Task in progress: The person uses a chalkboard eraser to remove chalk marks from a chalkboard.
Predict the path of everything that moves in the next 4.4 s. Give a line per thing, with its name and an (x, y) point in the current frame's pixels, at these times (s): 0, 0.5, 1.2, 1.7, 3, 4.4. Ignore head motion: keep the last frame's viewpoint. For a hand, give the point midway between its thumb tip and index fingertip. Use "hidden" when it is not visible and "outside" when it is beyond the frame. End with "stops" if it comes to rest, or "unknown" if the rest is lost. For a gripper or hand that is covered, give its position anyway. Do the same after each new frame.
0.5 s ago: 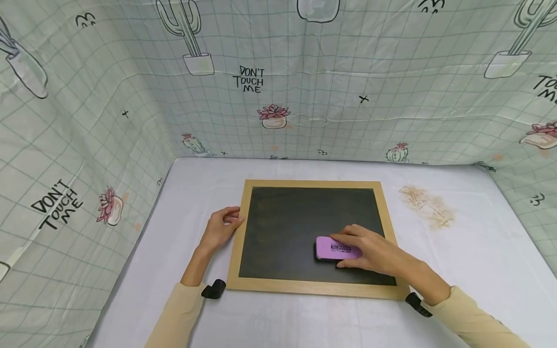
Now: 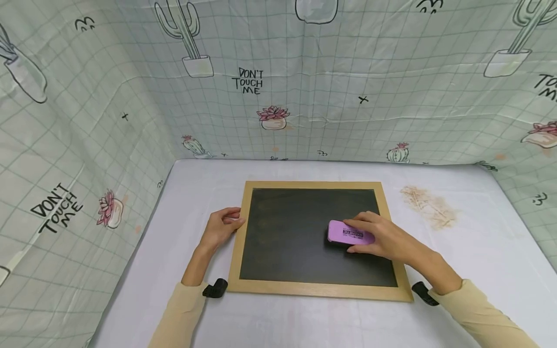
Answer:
purple chalkboard eraser: (351, 234) (366, 222) (383, 207) (402, 198) (425, 203) (427, 205)
left hand: (244, 214) (245, 214) (245, 214) (244, 214) (244, 213) (210, 200)
right hand: (347, 236) (364, 225) (381, 210) (399, 201) (422, 202) (461, 199)

